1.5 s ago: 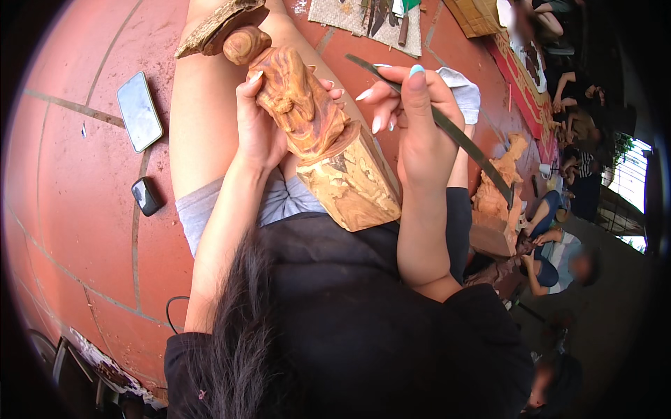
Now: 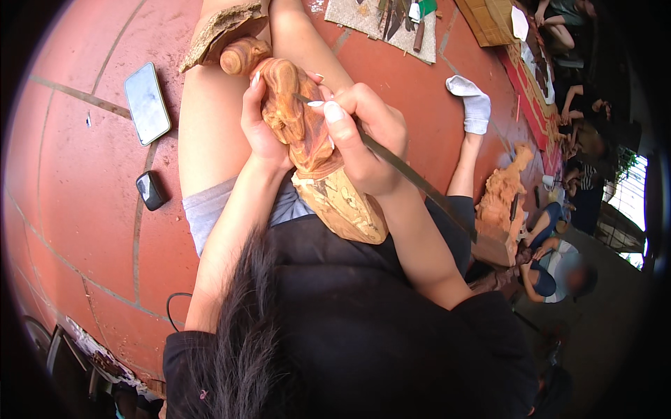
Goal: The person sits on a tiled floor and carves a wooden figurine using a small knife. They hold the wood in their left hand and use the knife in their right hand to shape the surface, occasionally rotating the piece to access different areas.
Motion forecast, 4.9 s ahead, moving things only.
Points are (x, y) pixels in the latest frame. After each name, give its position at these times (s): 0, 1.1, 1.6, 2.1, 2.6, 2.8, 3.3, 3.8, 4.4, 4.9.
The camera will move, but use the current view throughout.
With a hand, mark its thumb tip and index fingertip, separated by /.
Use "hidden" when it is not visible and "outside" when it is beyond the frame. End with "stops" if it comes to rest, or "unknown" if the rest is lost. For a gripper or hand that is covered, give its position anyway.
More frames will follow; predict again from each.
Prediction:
long flat metal carving knife: (390, 157) (401, 150) (403, 153) (408, 150) (407, 155) (390, 152) (389, 148) (391, 154) (413, 151) (406, 108)
right hand: (325, 104)/(333, 117) (339, 100)/(343, 121) (338, 108)/(346, 125) (347, 105)/(335, 119) (336, 110)/(339, 125) (329, 104)/(337, 118) (334, 110)/(334, 124) (338, 100)/(331, 115) (343, 106)/(342, 122) (355, 59)/(337, 80)

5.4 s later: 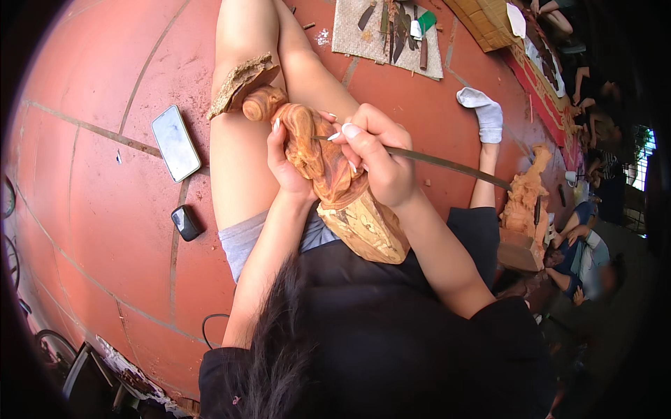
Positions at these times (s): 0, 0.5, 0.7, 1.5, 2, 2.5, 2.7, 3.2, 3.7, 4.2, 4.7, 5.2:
long flat metal carving knife: (415, 156) (411, 163) (415, 157) (423, 163) (426, 188) (416, 203) (416, 204) (421, 200) (437, 205) (446, 205) (444, 193) (445, 181)
left hand: (266, 122)/(322, 113) (262, 124)/(321, 115) (265, 121)/(324, 112) (266, 122)/(322, 114) (251, 140)/(328, 128) (249, 145)/(332, 130) (249, 145)/(332, 130) (250, 143)/(332, 130) (255, 137)/(335, 129) (260, 136)/(336, 126) stops
right hand: (347, 125)/(350, 147) (344, 130)/(352, 152) (348, 128)/(353, 150) (350, 130)/(349, 148) (366, 141)/(367, 160) (360, 150)/(365, 164) (357, 152)/(366, 168) (368, 154)/(355, 166) (376, 156)/(366, 172) (374, 159)/(380, 179) (400, 165)/(380, 175) (423, 171)/(385, 176)

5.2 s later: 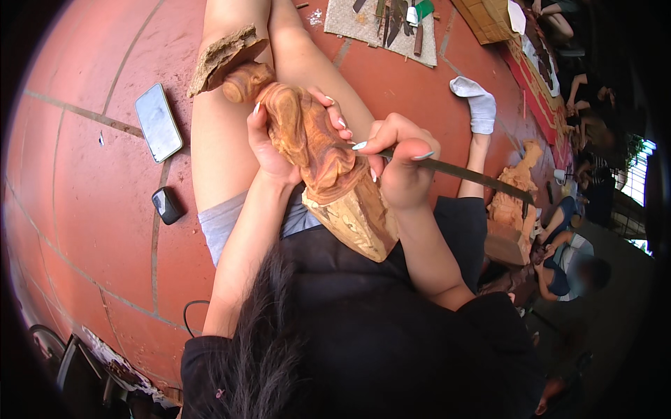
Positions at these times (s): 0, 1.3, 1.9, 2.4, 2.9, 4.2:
carved wooden figurine: (317, 152) (318, 152) (317, 152) (318, 153) (302, 155) (310, 142)
long flat metal carving knife: (440, 167) (454, 168) (461, 160) (461, 151) (434, 163) (456, 167)
left hand: (247, 107)/(325, 100) (246, 107)/(322, 100) (246, 104)/(321, 97) (243, 103)/(320, 97) (245, 107)/(309, 101) (260, 92)/(315, 89)
right hand: (419, 153)/(375, 159) (439, 152)/(382, 166) (446, 147)/(386, 160) (442, 139)/(378, 157) (414, 135)/(369, 144) (438, 143)/(406, 132)

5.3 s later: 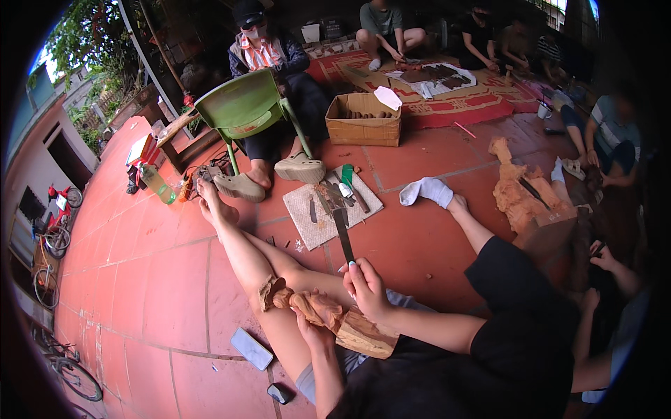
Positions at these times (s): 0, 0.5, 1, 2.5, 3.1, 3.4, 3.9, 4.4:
long flat metal carving knife: (345, 241) (351, 249) hidden (368, 300) (371, 306) (366, 301) (368, 309) (371, 304)
left hand: (292, 308)/(306, 292) (311, 314)/(308, 291) (309, 316)/(314, 292) (287, 310)/(316, 286) (287, 309)/(316, 288) (288, 308)/(316, 288) (292, 308)/(319, 289) (296, 306)/(323, 286)
right hand: (352, 267)/(344, 275) (352, 265)/(351, 239) (346, 283)/(339, 248) (334, 302)/(339, 306) (335, 310)/(350, 311) (337, 309)/(352, 311) (332, 314)/(338, 313) (339, 317)/(345, 314)

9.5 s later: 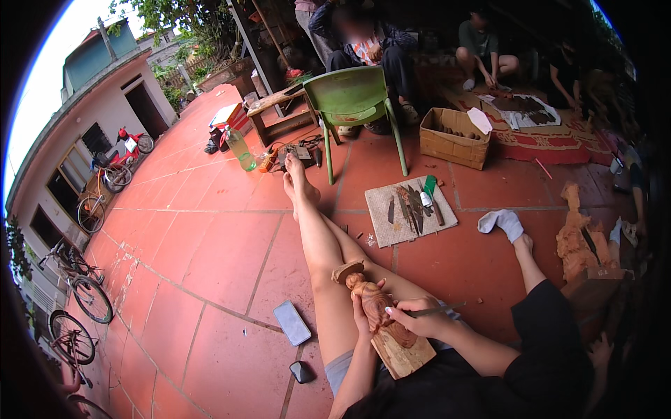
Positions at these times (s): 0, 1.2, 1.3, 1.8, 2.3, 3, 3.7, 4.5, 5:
long flat metal carving knife: (425, 312) (428, 314) (420, 316) (425, 311) (425, 312) (432, 298) (435, 314) (435, 320) (430, 258)
right hand: (392, 313)/(397, 316) (391, 308)/(391, 301) (391, 308)/(390, 291) (400, 301)/(391, 293) (394, 304)/(394, 295) (399, 294)/(399, 294) (400, 310)/(403, 312) (400, 312)/(404, 314) (474, 240)/(424, 246)

